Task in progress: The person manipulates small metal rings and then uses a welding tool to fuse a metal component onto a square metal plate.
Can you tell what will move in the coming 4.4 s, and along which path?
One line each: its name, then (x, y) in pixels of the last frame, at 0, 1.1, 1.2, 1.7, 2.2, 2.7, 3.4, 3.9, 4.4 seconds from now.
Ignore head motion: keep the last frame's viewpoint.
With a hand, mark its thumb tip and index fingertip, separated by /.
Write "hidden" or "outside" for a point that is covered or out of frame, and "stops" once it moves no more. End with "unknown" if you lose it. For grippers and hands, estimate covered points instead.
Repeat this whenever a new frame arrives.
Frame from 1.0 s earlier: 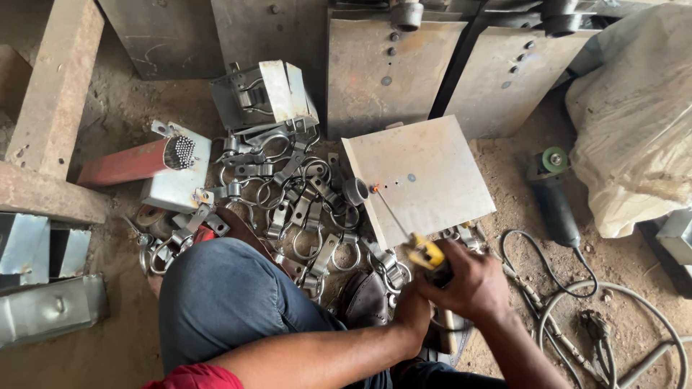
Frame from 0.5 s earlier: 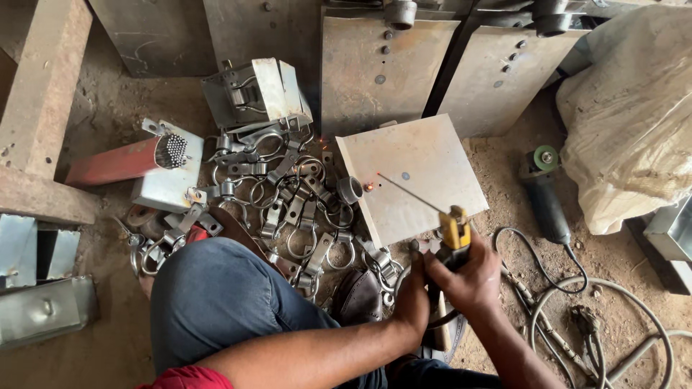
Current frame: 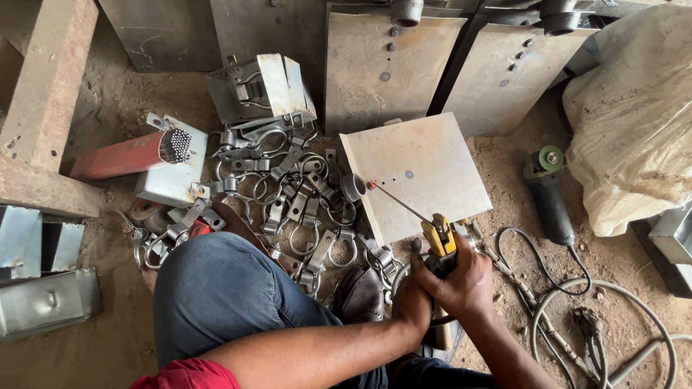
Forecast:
yellow and black welding electrode holder with rod: (441, 242) (444, 243) (444, 244) (449, 240) (444, 239) (444, 240) (444, 241) (418, 260) (463, 235)
left hand: (415, 264)/(438, 276) (417, 265)/(441, 278) (416, 263)/(441, 277) (418, 259)/(446, 271) (418, 263)/(442, 273) (417, 260)/(445, 273) (418, 264)/(440, 275) (426, 271)/(439, 283) (419, 250)/(447, 269)
right hand: (415, 259)/(441, 250) (419, 263)/(443, 251) (421, 268)/(446, 254) (420, 258)/(447, 229) (417, 260)/(440, 249) (416, 258)/(441, 247) (422, 260)/(441, 252) (423, 269)/(438, 251) (443, 253)/(458, 245)

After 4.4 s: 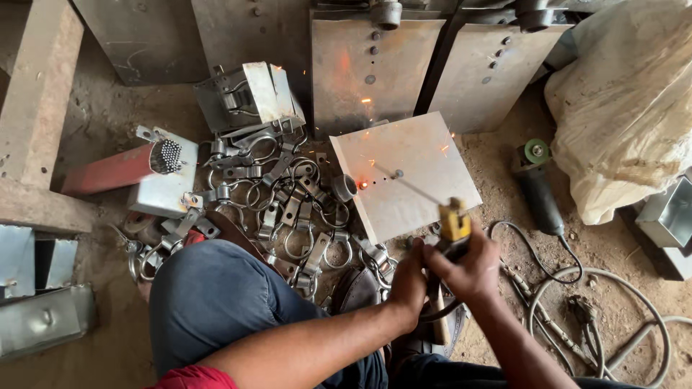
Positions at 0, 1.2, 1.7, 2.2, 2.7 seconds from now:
yellow and black welding electrode holder with rod: (454, 227) (471, 219) (434, 233) (435, 233) (440, 232)
right hand: (435, 246)/(450, 237) (443, 241)/(451, 241) (412, 251)/(431, 241) (413, 256)/(431, 238) (414, 250)/(436, 235)

